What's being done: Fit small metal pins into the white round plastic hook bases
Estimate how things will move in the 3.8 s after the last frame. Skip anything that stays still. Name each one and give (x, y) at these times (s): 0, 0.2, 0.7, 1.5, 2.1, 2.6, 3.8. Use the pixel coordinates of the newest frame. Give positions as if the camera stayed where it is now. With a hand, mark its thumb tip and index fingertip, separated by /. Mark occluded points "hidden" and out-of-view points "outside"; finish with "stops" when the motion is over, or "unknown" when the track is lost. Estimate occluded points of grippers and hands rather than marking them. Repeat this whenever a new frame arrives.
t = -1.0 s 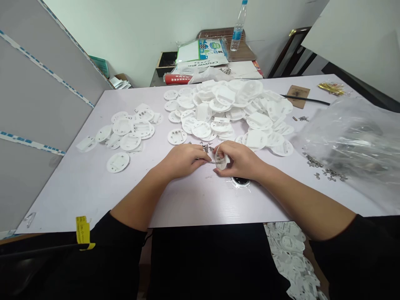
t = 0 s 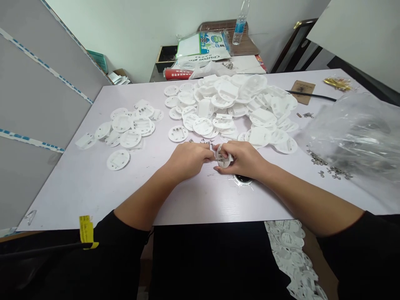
white round plastic base: (224, 156) (223, 156) (222, 156) (220, 146) (219, 154) (220, 149) hidden
small thin screwdriver: (212, 157) (212, 158) (209, 159) (207, 145) (205, 149) (205, 144) (134, 119)
left hand: (206, 158)/(209, 164) (205, 158)/(209, 164) (205, 157)/(210, 160) (217, 154)/(210, 147) (215, 161)/(204, 157) (212, 150)/(206, 150) (148, 126)/(140, 122)
right hand: (218, 167)/(228, 159) (218, 167)/(230, 159) (218, 168)/(228, 159) (229, 139)/(214, 153) (223, 145)/(220, 159) (221, 144)/(217, 156) (228, 137)/(223, 132)

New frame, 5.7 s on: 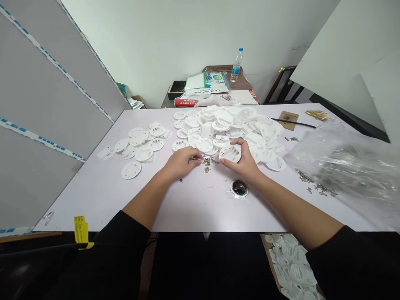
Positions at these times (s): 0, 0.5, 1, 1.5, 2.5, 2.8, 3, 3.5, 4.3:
white round plastic base: (230, 153) (228, 156) (227, 158) (224, 163) (224, 163) (223, 164) (224, 164) (225, 165) (224, 168)
left hand: (201, 162)/(202, 160) (206, 167)/(208, 170) (206, 158)/(206, 159) (213, 163)/(212, 160) (215, 162)/(216, 161) (216, 163)/(214, 159) (216, 163)/(212, 159) (218, 164)/(211, 158) (216, 167)/(216, 156)
right hand: (221, 160)/(231, 146) (217, 166)/(226, 148) (217, 168)/(225, 149) (214, 172)/(221, 153) (212, 174)/(220, 152) (212, 175)/(219, 155) (212, 175)/(219, 155) (213, 175)/(221, 155) (212, 176)/(218, 158)

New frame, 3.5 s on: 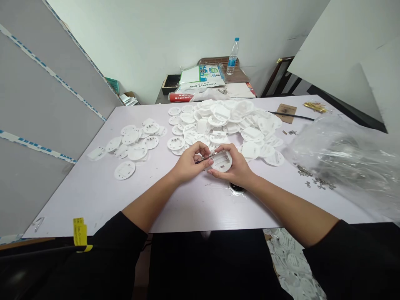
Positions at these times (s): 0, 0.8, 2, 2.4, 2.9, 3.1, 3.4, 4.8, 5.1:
white round plastic base: (221, 162) (220, 165) (220, 169) (219, 169) (218, 170) (219, 170) (220, 169) (215, 156) (215, 158)
small thin screwdriver: (204, 158) (205, 161) (208, 168) (208, 168) (209, 167) (210, 168) (211, 168) (202, 155) (200, 160)
left hand: (214, 161)/(207, 155) (213, 164)/(212, 153) (203, 166)/(210, 168) (203, 166)/(211, 168) (204, 167)/(210, 172) (205, 167)/(209, 173) (206, 168)/(210, 173) (212, 161)/(208, 156) (211, 167)/(209, 159)
right hand: (209, 172)/(217, 151) (209, 173)/(214, 155) (217, 178)/(220, 168) (217, 179)/(219, 168) (218, 178)/(218, 171) (216, 178)/(219, 171) (216, 178)/(221, 169) (222, 152)/(210, 164) (220, 153)/(211, 167)

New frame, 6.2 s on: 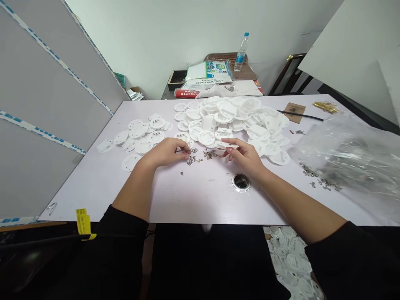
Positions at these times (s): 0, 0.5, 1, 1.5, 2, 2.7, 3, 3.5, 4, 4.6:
white round plastic base: (223, 146) (223, 146) (225, 146) (225, 147) (223, 148) (218, 156) stops
small thin screwdriver: (186, 152) (195, 155) (195, 150) (196, 155) (196, 149) (206, 150) (206, 150) (207, 153) stops
left hand: (189, 157)/(190, 154) (195, 160)/(197, 161) (195, 154)/(196, 156) (192, 158)/(194, 159) (198, 152)/(197, 152) (213, 154)/(208, 153) (215, 153)/(209, 155) stops
right hand: (226, 148)/(221, 141) (223, 151)/(220, 143) (223, 151)/(220, 143) (223, 152)/(220, 143) (223, 155)/(219, 144) (222, 164)/(215, 148) stops

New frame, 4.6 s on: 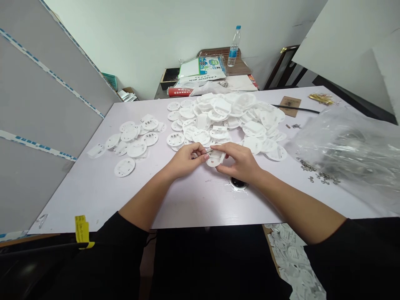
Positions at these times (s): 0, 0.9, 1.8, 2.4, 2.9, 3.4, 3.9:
left hand: (210, 156)/(204, 157) (210, 162)/(211, 161) (207, 164)/(207, 164) (208, 164)/(207, 163) (209, 164)/(206, 160) (211, 162)/(204, 156) (212, 164)/(204, 154)

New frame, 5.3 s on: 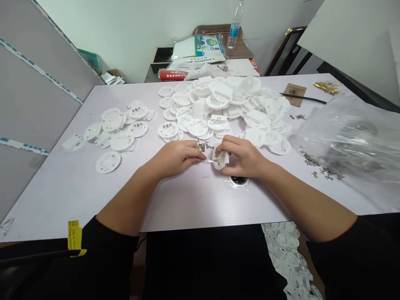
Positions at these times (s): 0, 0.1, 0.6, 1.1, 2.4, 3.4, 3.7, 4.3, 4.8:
white round plastic base: (220, 159) (220, 159) (219, 161) (219, 162) (219, 162) (223, 147) (217, 145) (216, 157) (217, 150)
small thin screwdriver: (206, 160) (206, 160) (206, 163) (207, 164) (207, 162) (198, 151) (199, 146) (191, 143) (197, 144)
left hand: (200, 158)/(206, 160) (200, 159)/(207, 160) (200, 161)/(206, 164) (199, 161)/(207, 163) (199, 160)/(201, 167) (208, 158)/(211, 147) (209, 153)/(204, 147) (210, 164)/(200, 156) (209, 157)/(201, 154)
right hand: (223, 165)/(218, 157) (222, 166)/(219, 159) (221, 169)/(218, 162) (221, 169)/(219, 163) (221, 169)/(220, 164) (222, 153)/(224, 146) (217, 145)/(207, 148) (215, 156)/(226, 170) (214, 156)/(228, 168)

